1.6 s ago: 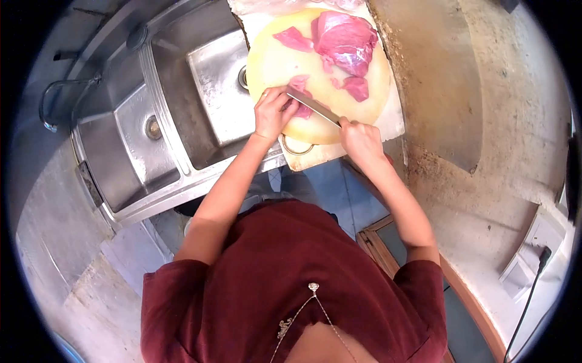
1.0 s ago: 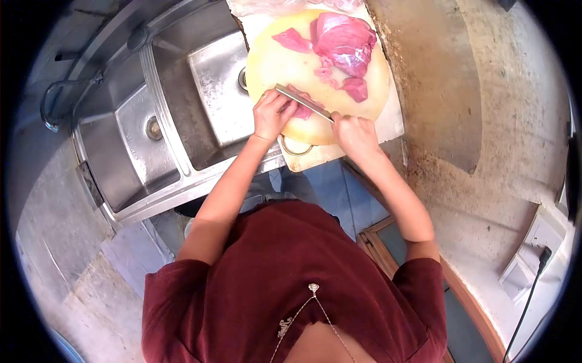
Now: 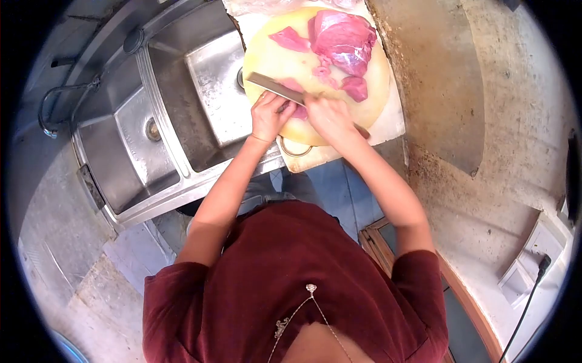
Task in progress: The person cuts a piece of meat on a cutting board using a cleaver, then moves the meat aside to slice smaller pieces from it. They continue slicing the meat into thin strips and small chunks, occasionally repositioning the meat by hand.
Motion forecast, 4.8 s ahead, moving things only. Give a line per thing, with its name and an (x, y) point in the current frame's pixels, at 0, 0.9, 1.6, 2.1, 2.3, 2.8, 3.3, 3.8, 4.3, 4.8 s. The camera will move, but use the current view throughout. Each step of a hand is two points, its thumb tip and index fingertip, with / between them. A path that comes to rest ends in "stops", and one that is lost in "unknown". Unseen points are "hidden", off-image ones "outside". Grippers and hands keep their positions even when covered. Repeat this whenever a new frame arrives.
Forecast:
steel cleaver with wooden handle: (280, 89) (289, 70) (299, 72) (316, 114) (281, 92) (310, 108) (307, 108) (303, 62) (283, 94) (305, 98)
left hand: (293, 102)/(291, 95) (296, 103)/(296, 98) (296, 107)/(296, 95) (298, 113)/(298, 105) (300, 111)/(299, 103) (300, 110)/(298, 101) stops
right hand: (313, 106)/(312, 101) (310, 91)/(316, 91) (320, 91)/(323, 84) (347, 133)/(347, 131) (313, 107)/(314, 105) (340, 126)/(341, 123) (335, 124)/(338, 122) (323, 82)/(328, 81) (313, 111)/(312, 105) (329, 113)/(337, 113)

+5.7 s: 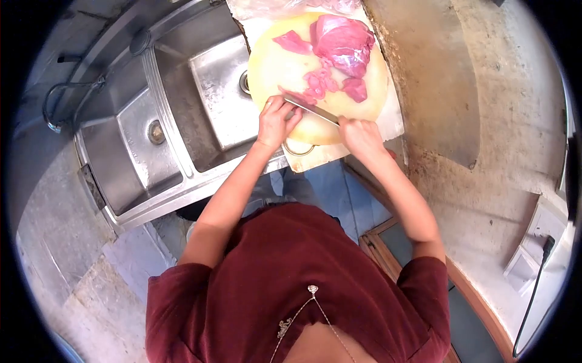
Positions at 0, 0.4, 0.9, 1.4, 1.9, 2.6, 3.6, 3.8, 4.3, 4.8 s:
steel cleaver with wooden handle: (315, 110) (315, 94) (286, 80) (280, 90) (306, 107) (281, 92) (316, 117) (277, 95) (292, 104) (361, 78)
left hand: (297, 110)/(296, 104) (297, 110)/(299, 104) (298, 110)/(299, 106) (297, 109)/(297, 104) (297, 110)/(297, 104) (297, 109)/(298, 105) (292, 115)/(295, 109) (292, 113)/(295, 107) (293, 114)/(294, 110) (327, 67)/(333, 68)
right hand: (336, 124)/(339, 124) (331, 109)/(337, 110) (307, 97)/(315, 97) (310, 106)/(314, 104) (330, 123)/(333, 120) (304, 108)/(311, 107) (337, 136)/(344, 138) (304, 110)/(310, 111) (312, 120)/(318, 119) (360, 94)/(354, 104)

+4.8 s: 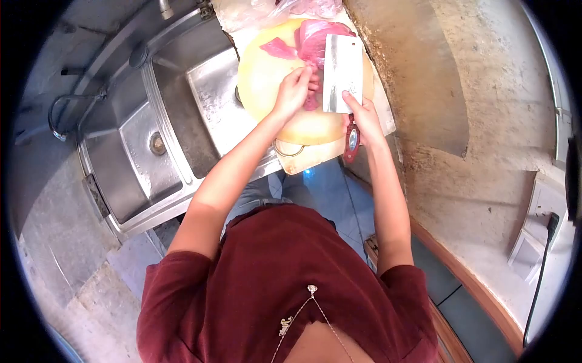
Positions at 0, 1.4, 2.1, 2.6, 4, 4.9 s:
steel cleaver with wooden handle: (343, 77) (301, 121) (310, 111) (294, 112) (296, 98) (298, 105)
flat wedge of raw meat: (278, 48) (283, 52) (279, 103) (277, 98) (279, 102) (279, 103)
left hand: (310, 69)/(317, 70) (287, 58)/(276, 53) (274, 107)/(273, 98) (279, 106)/(279, 98) (279, 107)/(279, 100) (279, 109)/(279, 103)
right hand: (343, 92)/(339, 103) (313, 140)/(316, 147) (321, 136)/(328, 141) (315, 137)/(317, 137) (313, 118)/(315, 115) (318, 129)/(321, 128)

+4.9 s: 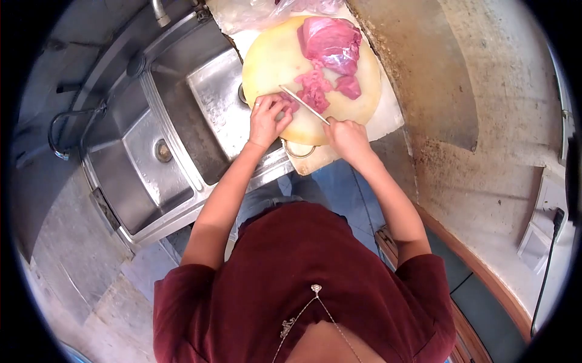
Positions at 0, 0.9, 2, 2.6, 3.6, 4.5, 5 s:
steel cleaver with wooden handle: (307, 106) (298, 112) (272, 95) (297, 112) (296, 81) (298, 116) (290, 113)
flat wedge of raw meat: (288, 104) (283, 106) (277, 112) (277, 112) (283, 108) (276, 110) (275, 114)
right hand: (329, 129)/(332, 128) (324, 134)/(327, 133) (295, 113)/(297, 113) (322, 130)/(327, 133) (309, 104)/(315, 107) (326, 136)/(326, 136) (316, 134)/(316, 135)

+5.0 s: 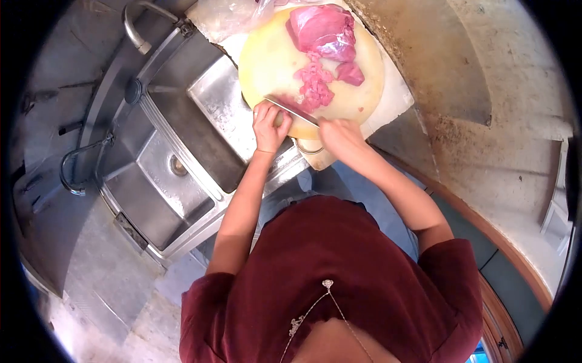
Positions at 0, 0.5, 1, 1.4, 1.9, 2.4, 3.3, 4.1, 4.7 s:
steel cleaver with wooden handle: (295, 111) (299, 114) (295, 114) (289, 105) (283, 106) (301, 119) (283, 112) (348, 88) (344, 101)
left hand: (285, 114)/(282, 109) (285, 114)/(284, 108) (286, 114)/(281, 107) (286, 115)/(284, 110) (287, 114)/(283, 111) (285, 116)/(283, 112) (283, 116)/(280, 112) (307, 94)/(307, 88) (303, 95)/(299, 89)
right hand: (324, 129)/(324, 129) (331, 132)/(333, 134) (324, 133)/(325, 132) (310, 119)/(317, 119) (313, 126)/(314, 128) (329, 136)/(333, 136) (310, 130)/(314, 131) (358, 112)/(360, 117) (360, 126)/(365, 132)

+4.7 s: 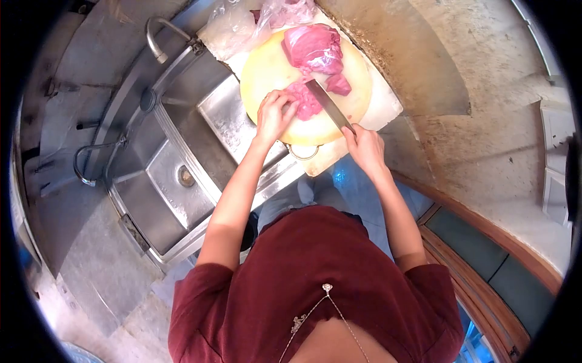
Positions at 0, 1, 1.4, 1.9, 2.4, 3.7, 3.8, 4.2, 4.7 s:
steel cleaver with wooden handle: (330, 107) (382, 119) (394, 139) (325, 130) (306, 122) (275, 107) (265, 99) (269, 100) (283, 112)
thick small chunk of raw meat: (338, 84) (351, 76) (334, 88) (265, 108) (267, 104) (266, 106) (266, 105) (266, 105) (261, 107)
left hand: (295, 104)/(292, 99) (352, 86)/(348, 71) (342, 91)/(339, 84) (262, 124)/(246, 105) (270, 113)/(267, 97) (269, 109)/(263, 103) (268, 108)/(263, 103) (268, 108)/(263, 104) (255, 110)/(251, 104)
right hand: (346, 128)/(352, 135) (384, 141)/(383, 145) (396, 161)/(395, 167) (339, 149)/(342, 152) (320, 139)/(327, 146) (289, 130)/(297, 133) (280, 119)/(288, 122) (286, 126)/(291, 125) (300, 131)/(306, 134)

